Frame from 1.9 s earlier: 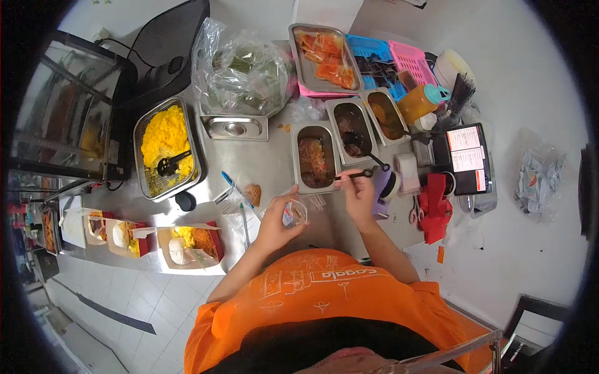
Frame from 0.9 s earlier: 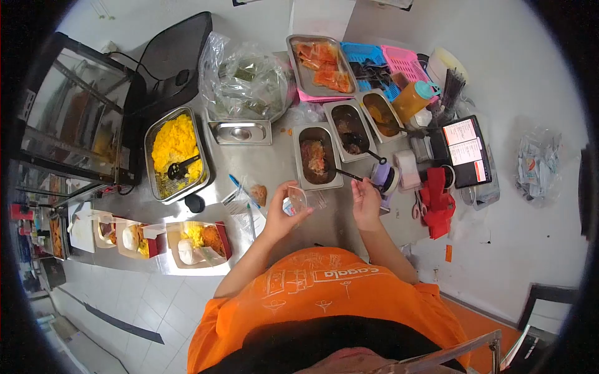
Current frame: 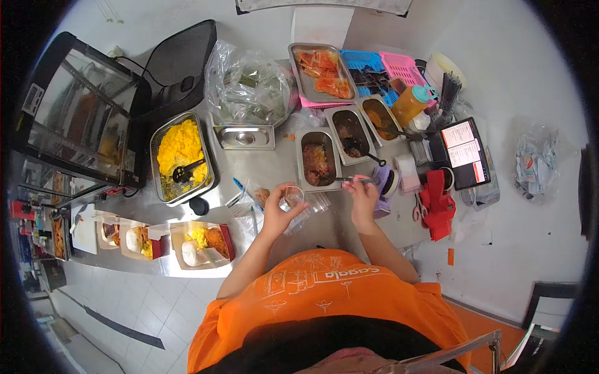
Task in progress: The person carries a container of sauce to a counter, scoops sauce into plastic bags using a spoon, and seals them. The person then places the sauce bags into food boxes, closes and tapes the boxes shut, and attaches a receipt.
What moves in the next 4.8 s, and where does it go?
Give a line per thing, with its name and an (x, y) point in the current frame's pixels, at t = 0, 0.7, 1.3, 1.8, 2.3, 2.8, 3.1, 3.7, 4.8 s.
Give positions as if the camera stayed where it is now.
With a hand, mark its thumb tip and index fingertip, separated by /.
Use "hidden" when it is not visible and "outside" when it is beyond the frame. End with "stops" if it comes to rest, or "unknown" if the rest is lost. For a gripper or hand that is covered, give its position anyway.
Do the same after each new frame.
black sauce spoon: (344, 179) (370, 155) (345, 163) (358, 159) (307, 182) stops
clear zip bag for red sauce: (293, 198) (307, 169) (312, 169) (307, 168) (308, 161) (320, 173) (322, 179) (315, 186) (288, 201)
left hand: (304, 205)/(293, 186) (320, 178)/(308, 158) (323, 177)/(309, 154) (322, 173)/(308, 153) (328, 174)/(308, 148) (322, 188)/(320, 178) (331, 206)/(329, 203) (325, 224)/(327, 218) (308, 249)/(300, 237)
right hand: (356, 178)/(355, 178) (393, 158)/(391, 156) (350, 165)/(349, 157) (375, 160)/(373, 157) (353, 168)/(369, 151) (358, 186)/(362, 184) (356, 208)/(356, 205) (353, 222)/(350, 220) (317, 217)/(316, 217)

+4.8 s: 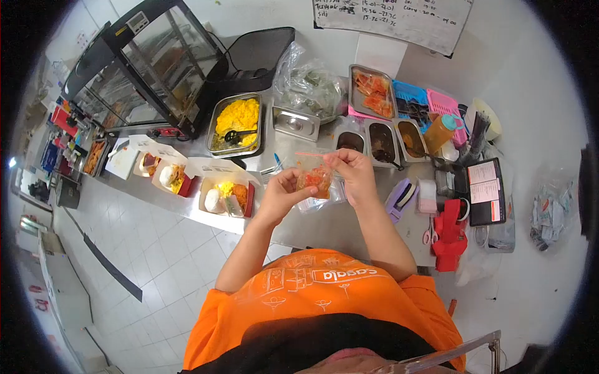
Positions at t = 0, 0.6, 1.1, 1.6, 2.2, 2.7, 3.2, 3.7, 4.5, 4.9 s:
clear zip bag for red sauce: (314, 177) (298, 182) (293, 178) (291, 179) (295, 169) (278, 230) (223, 204) stops
left hand: (314, 190)/(311, 179) (292, 180)/(295, 178) (296, 188)/(297, 177) (287, 195)/(289, 185) (247, 237)/(245, 229) (274, 238)/(272, 226) (231, 228)/(233, 216) (211, 224)/(216, 215) (270, 194)/(272, 185) (227, 227)/(228, 221)
right hand: (328, 158)/(328, 160) (304, 164)/(302, 164) (294, 162)/(296, 161) (294, 160)/(295, 163) (296, 150)/(297, 152) (280, 214)/(280, 214) (281, 167)/(289, 158) (299, 160)/(300, 159) (295, 168)/(294, 166) (287, 161)/(286, 162)

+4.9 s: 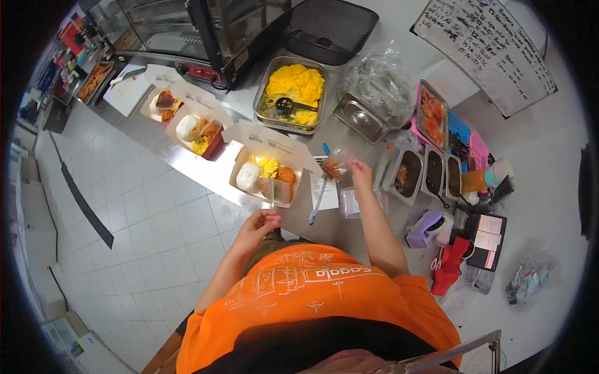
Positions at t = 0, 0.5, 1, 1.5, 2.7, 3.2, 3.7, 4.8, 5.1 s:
clear zip bag for red sauce: (268, 188) (268, 188) (276, 191) (284, 193) (288, 205) (286, 204) (269, 235) (262, 192) (262, 192)
small zip bag of orange-brown sauce: (335, 165) (343, 155) (352, 155) stops
left hand: (277, 223)/(277, 213) (260, 201)/(261, 188) (257, 187)/(255, 183) (275, 200)/(275, 190) (286, 200)/(285, 193) (287, 213)/(287, 205) (263, 233)/(265, 230) (206, 206)/(196, 185) (229, 169)/(233, 150)
right hand: (351, 161)/(348, 160) (355, 152)/(355, 149) (309, 197)/(310, 182) (291, 184)/(289, 181) (296, 199)/(293, 193) (291, 201)/(287, 195) (281, 236)/(276, 231) (302, 169)/(308, 150) (288, 195)/(294, 182)

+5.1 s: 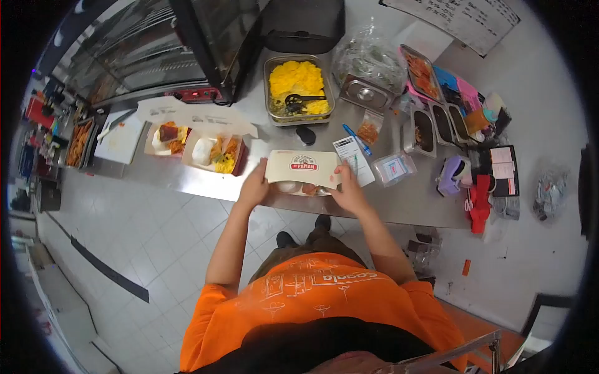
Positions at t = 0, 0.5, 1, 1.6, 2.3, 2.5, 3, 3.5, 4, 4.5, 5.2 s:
cream and red food box: (301, 172) (305, 176) (307, 177) (305, 179) (305, 177) (305, 179) (398, 205) (425, 199) stops
cream and red food box: (214, 151) (214, 151) (214, 151) (214, 151) (214, 151) (214, 151) (214, 151) (238, 158) (293, 181) (298, 187) (297, 185)
left hand: (267, 176)/(264, 156) (281, 187)/(272, 158) (296, 194)/(275, 162) (296, 206)/(273, 165) (291, 201)/(292, 171) (290, 200)/(292, 173) (323, 193)/(320, 169) (280, 188)/(272, 167) (260, 181)/(256, 157) (268, 193)/(262, 172) (284, 212)/(287, 178)
right hand: (334, 182)/(338, 167) (336, 181)/(333, 159) (339, 177)/(336, 157) (329, 190)/(334, 162) (323, 197)/(314, 180) (324, 197)/(317, 179) (402, 229)/(409, 215) (387, 179)/(390, 162) (333, 194)/(323, 179) (332, 185)/(327, 160) (318, 207)/(307, 182)

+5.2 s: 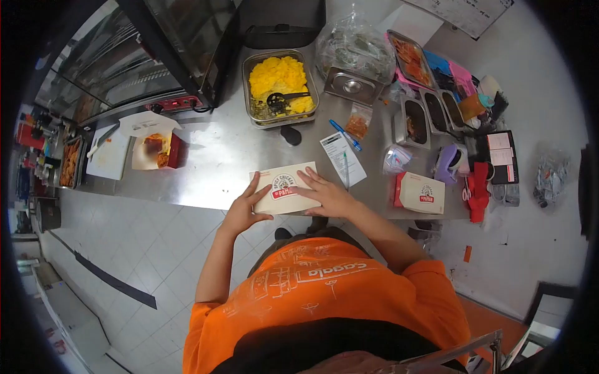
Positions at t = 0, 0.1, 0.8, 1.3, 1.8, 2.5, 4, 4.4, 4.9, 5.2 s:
cream and red food box: (285, 190) (284, 188) (282, 188) (286, 175) (299, 171) stops
cream and red food box: (155, 149) (155, 149) (155, 149) (155, 149) (152, 149) (183, 168) (181, 173) (181, 168) (193, 161) (208, 158)
left hand: (272, 220)/(272, 186) (270, 216)/(272, 185) (272, 216)/(273, 196) (276, 202)/(278, 181) (178, 178)/(166, 161) (160, 185)/(156, 170) (165, 201)/(163, 163) (170, 190)/(169, 163) (189, 184)/(184, 156) (208, 179)/(198, 150)
right hand: (307, 212)/(293, 188) (308, 207)/(292, 192) (305, 210)/(294, 201) (311, 189)/(298, 176) (217, 159)/(208, 145) (198, 169)/(192, 153) (193, 194)/(197, 152) (196, 181)/(184, 166) (207, 180)/(204, 160) (345, 189)/(352, 178)

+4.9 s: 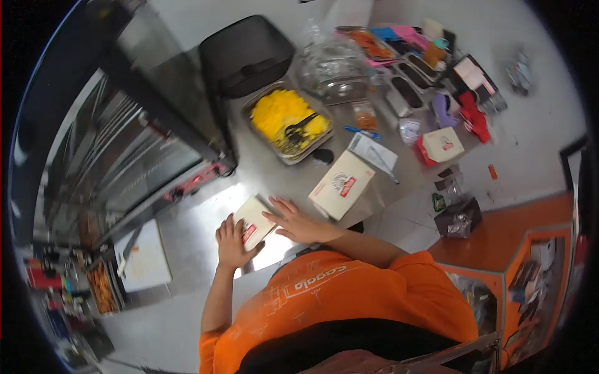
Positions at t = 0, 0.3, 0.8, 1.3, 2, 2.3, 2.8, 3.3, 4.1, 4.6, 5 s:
cream and red food box: (440, 146) (440, 146) (440, 146) (440, 146) (444, 143) (437, 146) (438, 156) (428, 148) stops
cream and red food box: (251, 223) (270, 211) (356, 168) (352, 172) (345, 176) (345, 176) (345, 176) (345, 176) (345, 169) (296, 196) (266, 222)
left hand: (260, 245)/(241, 222) (281, 229)/(258, 208) (363, 191)/(347, 163) (362, 192)/(345, 165) (459, 163)/(461, 138) (454, 158)/(456, 138) (451, 157)/(448, 135) (433, 154)/(433, 133) (364, 190)/(356, 161) (317, 197)/(295, 171) (284, 215)/(260, 205)
right hand: (280, 231)/(268, 214) (401, 171)/(402, 160) (450, 117)/(448, 118) (456, 121)/(456, 121) (461, 138)/(468, 133) (455, 151)/(462, 143) (451, 158)/(457, 150) (447, 126)/(444, 122) (364, 181)/(367, 150) (440, 128)/(445, 124) (454, 114)/(449, 117)

